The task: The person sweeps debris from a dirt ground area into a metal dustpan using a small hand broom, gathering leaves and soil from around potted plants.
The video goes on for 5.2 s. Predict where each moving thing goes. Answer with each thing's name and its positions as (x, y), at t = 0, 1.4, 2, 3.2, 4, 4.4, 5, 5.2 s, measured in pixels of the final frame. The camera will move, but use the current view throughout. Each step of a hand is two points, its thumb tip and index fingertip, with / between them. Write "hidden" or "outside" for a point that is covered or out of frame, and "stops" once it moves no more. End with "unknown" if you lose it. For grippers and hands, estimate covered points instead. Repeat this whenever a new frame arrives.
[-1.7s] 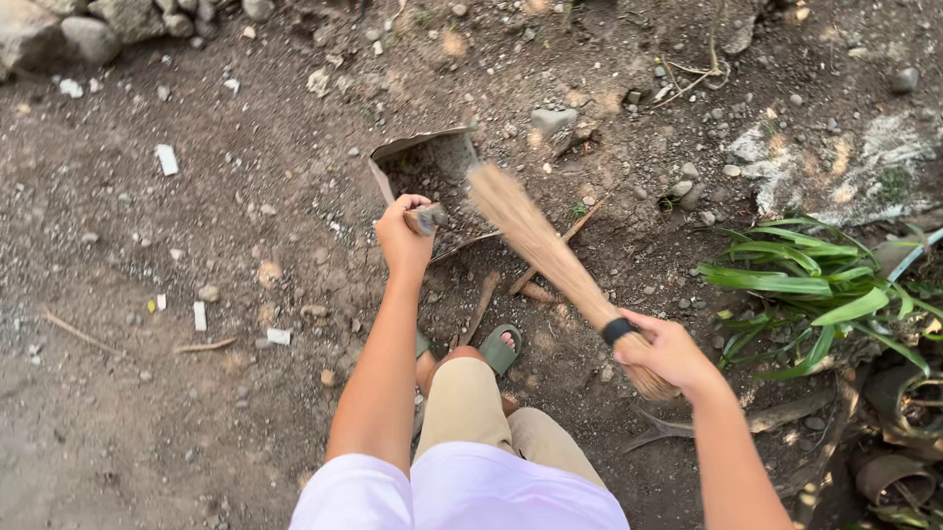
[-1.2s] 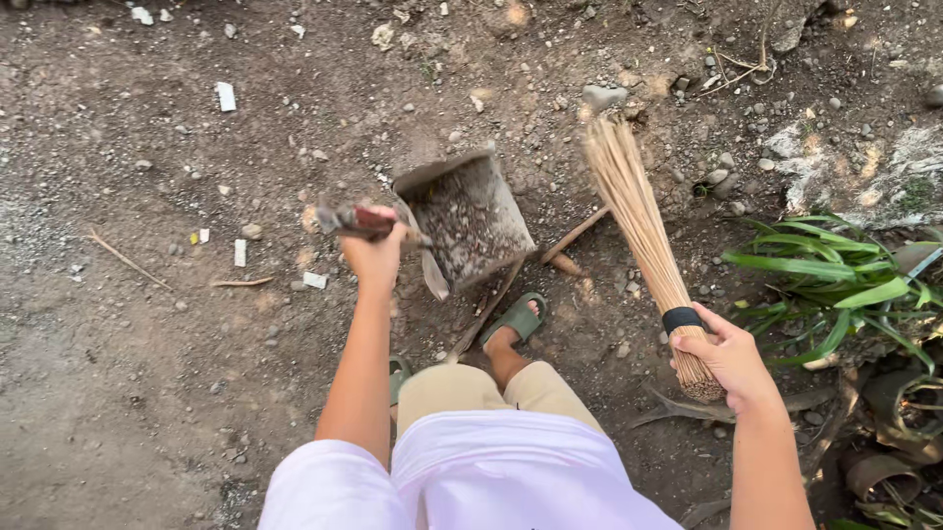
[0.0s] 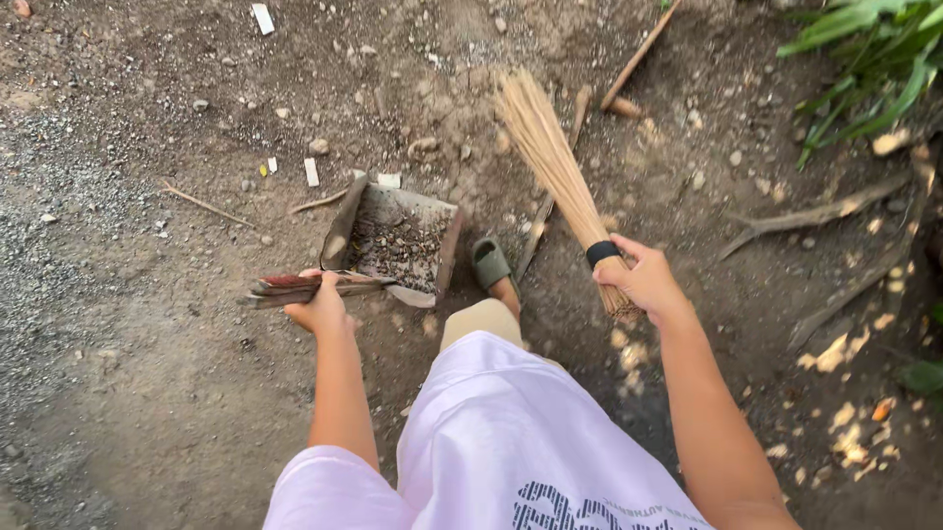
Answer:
straw hand broom: (564, 188) (386, 273) (379, 250) (190, 208) (223, 195) (222, 251) (217, 258) (203, 311)
metal dustpan with long handle: (390, 247) (211, 305) (220, 247) (80, 244) (122, 281) (95, 278) stops
left hand: (333, 275)/(318, 273) (167, 326)/(154, 323) (155, 263)/(140, 256) (38, 286)/(27, 277) (80, 338)/(65, 333) (114, 326)/(96, 319) (111, 323)/(101, 310) (108, 327)/(95, 320)
right hand: (599, 276)/(613, 238) (391, 355)/(423, 320) (370, 327)/(408, 298) (197, 281)/(229, 249) (246, 258)/(263, 222) (243, 290)/(252, 265) (232, 319)/(250, 299) (242, 355)/(249, 321)

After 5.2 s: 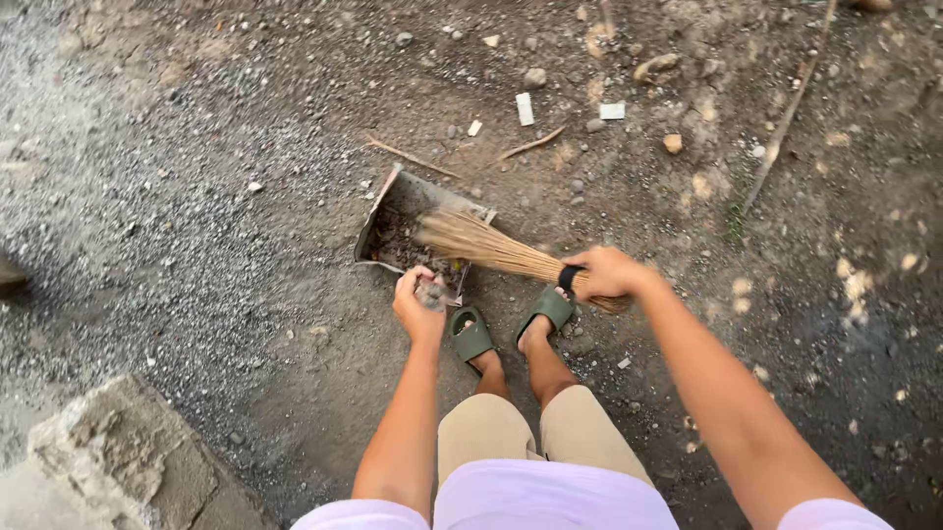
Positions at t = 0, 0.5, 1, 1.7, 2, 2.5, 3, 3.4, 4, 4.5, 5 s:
straw hand broom: (513, 258) (706, 152) (730, 75) (719, 79) (710, 166) (669, 189) (748, 152) (661, 255) (647, 260) (752, 255) (637, 308)
metal dustpan with long handle: (417, 233) (514, 226) (623, 184) (626, 168) (616, 168) (616, 169) (613, 183) (579, 197) (575, 224) (579, 234) (578, 234)
left hand: (436, 280)/(427, 273) (499, 274)/(491, 269) (603, 227)/(600, 222) (624, 233)/(628, 225) (615, 227)/(620, 219) (614, 221)/(619, 213) (598, 250)/(607, 247) (587, 259)/(592, 251) (577, 283)/(574, 274) (574, 291)/(574, 284) (569, 286)/(575, 279)
right hand: (584, 301)/(564, 264) (732, 243)/(745, 204) (743, 169)/(757, 131) (740, 168)/(746, 150) (796, 210)/(767, 178) (724, 247)/(713, 222) (754, 244)/(767, 220) (726, 323)/(717, 286) (665, 321)/(665, 305) (735, 314)/(749, 298) (701, 368)/(687, 334)

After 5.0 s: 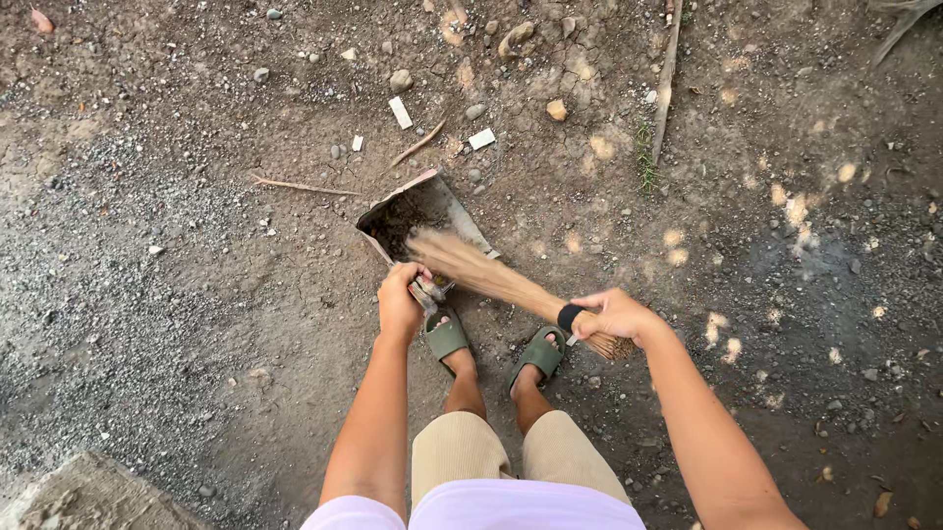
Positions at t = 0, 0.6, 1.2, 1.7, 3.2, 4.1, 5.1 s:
straw hand broom: (513, 289) (488, 181) (492, 185) (487, 271) (762, 465) (931, 422) outside
metal dustpan with long handle: (417, 231) (386, 251) (378, 248) (365, 249) (667, 320) (846, 300) outside
left hand: (422, 285)/(425, 276) (393, 298)/(391, 289) (389, 297)/(386, 286) (379, 306)/(380, 295) (606, 322)/(614, 312) (814, 288)/(829, 280) outside
right hand: (582, 335)/(571, 302) (515, 252)/(524, 231) (517, 259)/(528, 234) (543, 322)/(540, 285) outside/(740, 524) (900, 489)/(888, 469) outside

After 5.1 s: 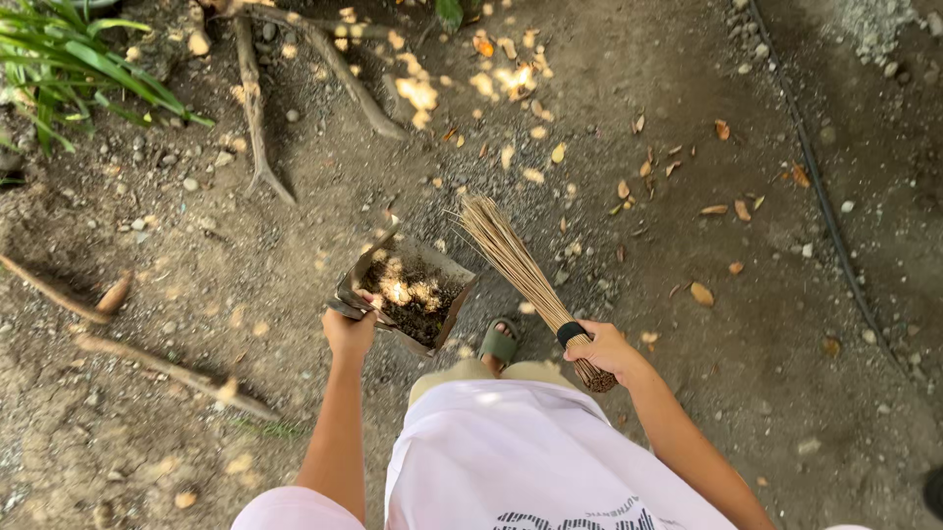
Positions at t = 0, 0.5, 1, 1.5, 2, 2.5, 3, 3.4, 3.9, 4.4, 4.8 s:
straw hand broom: (530, 287) (562, 163) (566, 83) (574, 1) outside outside outside outside outside outside outside
metal dustpan with long handle: (410, 294) (449, 202) (460, 123) (474, 48) (518, 11) (522, 4) (498, 9) (492, 1) stops
left hand: (373, 313)/(368, 299) (412, 213)/(405, 201) (432, 135)/(429, 124) (462, 68)/(458, 54) (502, 34)/(497, 25) (512, 22)/(503, 17) (499, 26)/(484, 19) (488, 13)/(479, 4) (504, 10)/(498, 1) stops
right hand: (569, 356)/(566, 326) (597, 230)/(592, 214) (609, 125)/(605, 110) (618, 34)/(610, 23) outside outside outside outside outside outside outside

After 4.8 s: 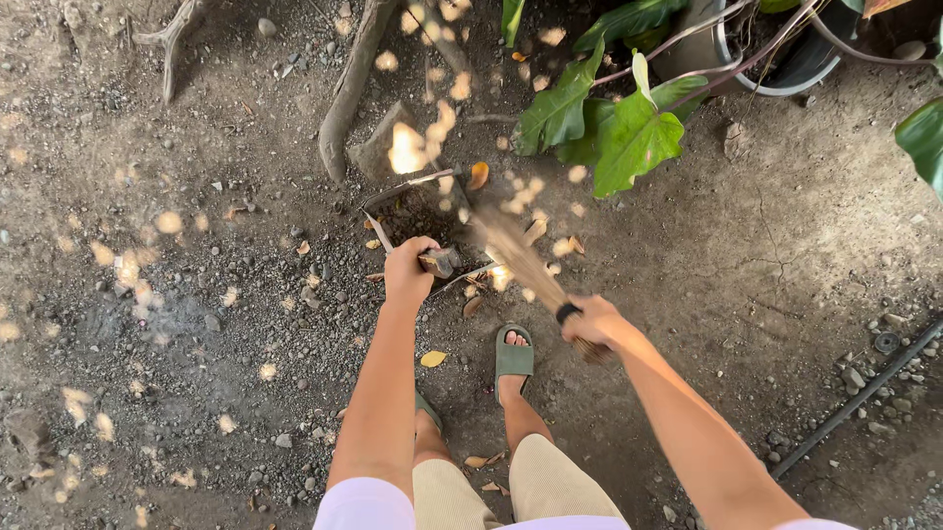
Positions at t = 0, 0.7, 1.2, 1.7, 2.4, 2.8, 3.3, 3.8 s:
straw hand broom: (533, 277) (525, 236) (547, 237) (588, 299) (591, 301) (521, 363) stops
metal dustpan with long handle: (427, 236) (418, 239) (421, 246) (418, 278) (399, 352) (406, 342) (403, 348) (393, 353)
left hand: (432, 265)/(435, 248) (433, 263)/(433, 252) (427, 274)/(428, 262) (388, 306)/(394, 295) (386, 369)/(397, 352) (407, 361)/(414, 348) (411, 377)/(412, 364) (401, 383)/(405, 367)
right hand: (568, 338)/(566, 306) (567, 296)/(562, 256) (576, 305)/(581, 278) (629, 373)/(631, 331) (594, 350)/(611, 324) (578, 434)/(574, 382) (539, 422)/(545, 393) (536, 421)/(541, 393)

